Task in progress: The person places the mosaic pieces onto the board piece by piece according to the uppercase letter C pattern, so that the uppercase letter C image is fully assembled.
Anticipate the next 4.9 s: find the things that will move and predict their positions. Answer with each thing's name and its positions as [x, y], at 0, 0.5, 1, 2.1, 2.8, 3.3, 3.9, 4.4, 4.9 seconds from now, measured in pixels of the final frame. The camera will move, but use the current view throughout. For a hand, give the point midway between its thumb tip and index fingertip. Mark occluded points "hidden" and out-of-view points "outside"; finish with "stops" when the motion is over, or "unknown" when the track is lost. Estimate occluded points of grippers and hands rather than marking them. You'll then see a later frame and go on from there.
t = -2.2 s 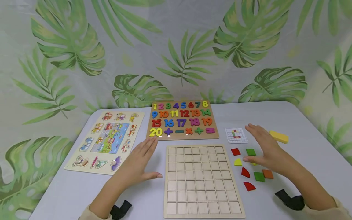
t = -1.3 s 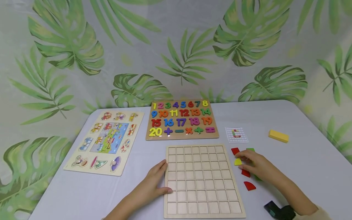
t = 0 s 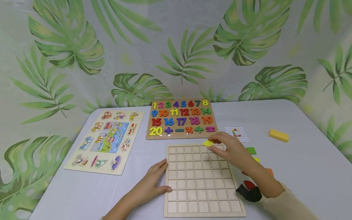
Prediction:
yellow quarter-circle tile: [208, 144] [189, 154] [189, 157] stops
red square tile: [236, 150] [236, 150] [236, 150] [236, 150] [237, 152] [235, 147] [204, 146] [198, 156] [197, 156]
right hand: [210, 145] [192, 154] [190, 156] [225, 146] [237, 153] [235, 149] [206, 147] [199, 155] [199, 154]

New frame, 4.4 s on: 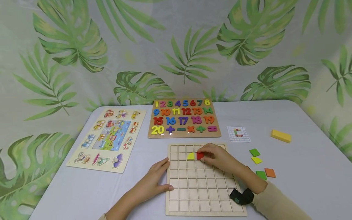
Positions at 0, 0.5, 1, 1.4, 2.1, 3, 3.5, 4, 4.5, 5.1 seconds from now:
yellow quarter-circle tile: [256, 160] [256, 160] [256, 160] [256, 160] [256, 159] [250, 158] [224, 145] [207, 151] [207, 155] [206, 156]
right hand: [201, 155] [201, 154] [201, 154] [216, 146] [254, 158] [247, 158] [224, 146] [207, 150] [207, 155] [207, 155]

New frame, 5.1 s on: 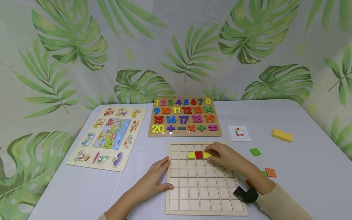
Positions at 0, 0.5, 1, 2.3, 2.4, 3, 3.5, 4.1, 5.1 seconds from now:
green square tile: [255, 152] [255, 152] [255, 152] [224, 149] [214, 152] [196, 162] [194, 164] stops
right hand: [208, 154] [234, 144] [253, 152] [225, 149] [215, 152] [197, 163] [196, 163] [195, 162] [229, 157]

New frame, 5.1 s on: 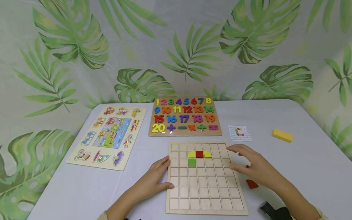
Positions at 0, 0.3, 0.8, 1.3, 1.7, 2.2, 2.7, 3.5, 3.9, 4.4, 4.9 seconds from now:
green square tile: [262, 174] [262, 174] [262, 174] [263, 176] [249, 171] [213, 173] [197, 175] [192, 171] stops
right hand: [229, 157] [248, 164] [261, 176] [263, 177] [250, 172] [215, 173] [197, 174] [195, 170] [195, 172] [216, 165] [244, 166]

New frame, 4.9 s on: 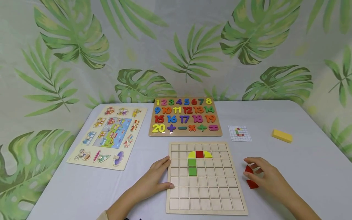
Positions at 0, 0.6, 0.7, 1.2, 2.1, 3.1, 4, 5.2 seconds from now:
red quarter-circle tile: [249, 170] [249, 169] [249, 168] [236, 165] [202, 175] [193, 180] stops
right hand: [244, 166] [247, 169] [246, 168] [236, 164] [205, 172] [195, 181] [240, 163] [272, 175]

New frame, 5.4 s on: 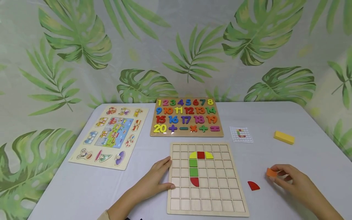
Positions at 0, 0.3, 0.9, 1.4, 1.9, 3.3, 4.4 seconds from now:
orange square tile: [271, 173] [258, 171] [215, 178] [206, 181] stops
red quarter-circle tile: [254, 186] [254, 186] [254, 186] [254, 186] [254, 186] [253, 186] [242, 181]
right hand: [272, 173] [259, 171] [215, 179] [206, 182] [206, 183] [251, 185] [242, 182]

